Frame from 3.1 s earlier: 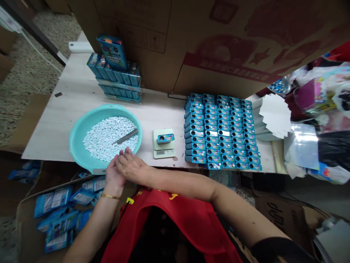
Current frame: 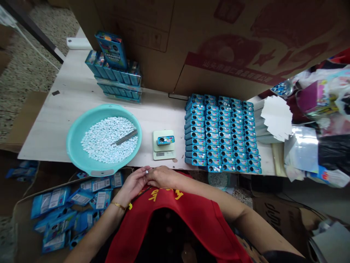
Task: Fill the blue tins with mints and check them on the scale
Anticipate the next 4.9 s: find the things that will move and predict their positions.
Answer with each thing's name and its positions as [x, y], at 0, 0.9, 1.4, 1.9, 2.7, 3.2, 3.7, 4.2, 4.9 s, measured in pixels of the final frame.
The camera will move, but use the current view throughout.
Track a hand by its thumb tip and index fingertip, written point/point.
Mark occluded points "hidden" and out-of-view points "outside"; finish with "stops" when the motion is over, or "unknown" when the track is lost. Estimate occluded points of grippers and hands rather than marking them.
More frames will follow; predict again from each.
blue mint tin: [166, 140] [166, 140] [166, 140] [166, 140] [156, 97] [158, 99] stops
blue mint tin: [197, 162] [197, 162] [197, 162] [197, 162] [197, 162] [195, 161] [172, 150] [165, 138] [165, 138]
handful of white mints: hidden hidden hidden hidden hidden hidden hidden [122, 159] [140, 171]
left hand: [147, 174]/[149, 167] [150, 151]/[150, 145] [148, 162]/[150, 155] [142, 172]/[142, 166] [125, 155]/[121, 148] [126, 149]/[123, 147] unknown

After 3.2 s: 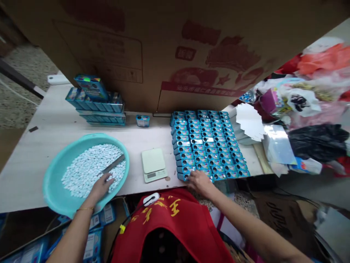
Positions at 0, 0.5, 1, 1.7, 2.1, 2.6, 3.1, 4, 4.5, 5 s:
blue mint tin: [186, 178] [160, 174] [150, 164] stops
handful of white mints: hidden hidden [109, 191] [131, 200] [137, 181] [132, 192] [96, 194] [142, 175] [125, 181] hidden
right hand: [188, 180]/[187, 178] [170, 174]/[166, 174] [132, 192]/[128, 187] [135, 196]/[134, 196] [149, 162]/[147, 163] [161, 153]/[157, 153] [169, 155]/[166, 153] [147, 174]/[142, 175] [159, 157]/[154, 156] [171, 154]/[168, 153]

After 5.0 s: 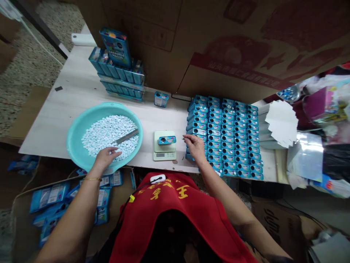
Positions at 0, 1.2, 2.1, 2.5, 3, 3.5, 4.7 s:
blue mint tin: [191, 158] [191, 158] [163, 142] [166, 141] stops
handful of white mints: hidden hidden [105, 152] [122, 156] [123, 165] [138, 158] [140, 168]
left hand: [121, 153]/[118, 150] [130, 149]/[127, 145] [103, 145]/[103, 142] [120, 153]/[121, 149] [124, 159]/[129, 153] [137, 152]/[138, 150] [141, 161]/[143, 158]
right hand: [186, 138]/[183, 136] [190, 130]/[186, 126] [166, 145]/[163, 145] [127, 167]/[123, 162] [128, 167]/[126, 165] [144, 156]/[140, 154] [149, 165]/[146, 163]

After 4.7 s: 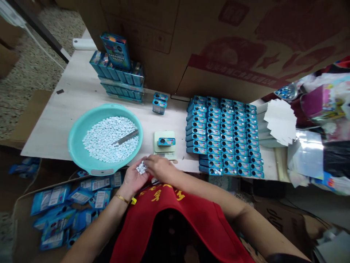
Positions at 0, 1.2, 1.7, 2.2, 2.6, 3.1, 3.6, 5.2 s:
blue mint tin: [166, 141] [166, 141] [166, 141] [160, 123] [159, 110] stops
blue mint tin: [198, 150] [198, 150] [198, 150] [198, 150] [198, 150] [193, 152] [163, 143] [167, 142]
handful of white mints: [141, 168] [134, 168] [106, 157] hidden hidden hidden hidden hidden
left hand: [141, 161]/[144, 158] [135, 160]/[137, 157] [106, 153]/[107, 150] [120, 150]/[119, 150] [122, 151]/[120, 151] [127, 150]/[123, 148] [94, 147]/[96, 145] unknown
right hand: [150, 164]/[146, 162] [172, 139]/[167, 138] [185, 138]/[182, 134] [165, 126]/[162, 119] [185, 125]/[180, 120] [195, 154]/[192, 154] [163, 147]/[161, 147] [171, 145]/[171, 135]

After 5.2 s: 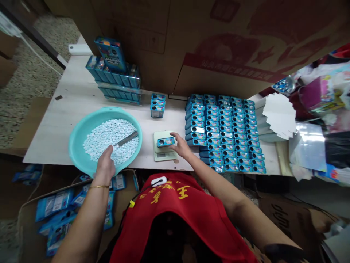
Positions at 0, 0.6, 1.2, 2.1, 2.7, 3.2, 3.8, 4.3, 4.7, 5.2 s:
blue mint tin: [166, 142] [158, 148] [159, 116] [167, 136] [167, 136] [167, 136] [165, 132] [158, 116] stops
blue mint tin: [197, 142] [197, 142] [197, 142] [197, 142] [197, 142] [197, 142] [197, 142] [197, 142] [191, 142] [163, 143]
right hand: [171, 145]/[170, 135] [165, 151]/[161, 143] [161, 118]/[163, 113] [150, 176]/[149, 176] [158, 161]/[157, 160] [172, 140]/[172, 129] [168, 135]/[167, 128] [188, 133]/[185, 129] [193, 146]/[190, 146] [166, 148]/[163, 143]

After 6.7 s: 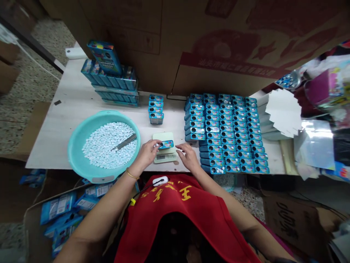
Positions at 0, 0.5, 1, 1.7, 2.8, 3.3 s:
blue mint tin: [166, 145] [165, 144] [165, 144] [165, 144] [155, 124] [154, 124]
left hand: [159, 146]/[162, 143] [160, 145]/[164, 141] [145, 172]/[144, 174] [130, 169]/[131, 166] [122, 157]/[119, 153] unknown
right hand: [178, 151]/[175, 148] [178, 156]/[175, 154] [156, 163]/[155, 163] [191, 147]/[188, 145] [158, 128]/[155, 120] [176, 151]/[173, 145]

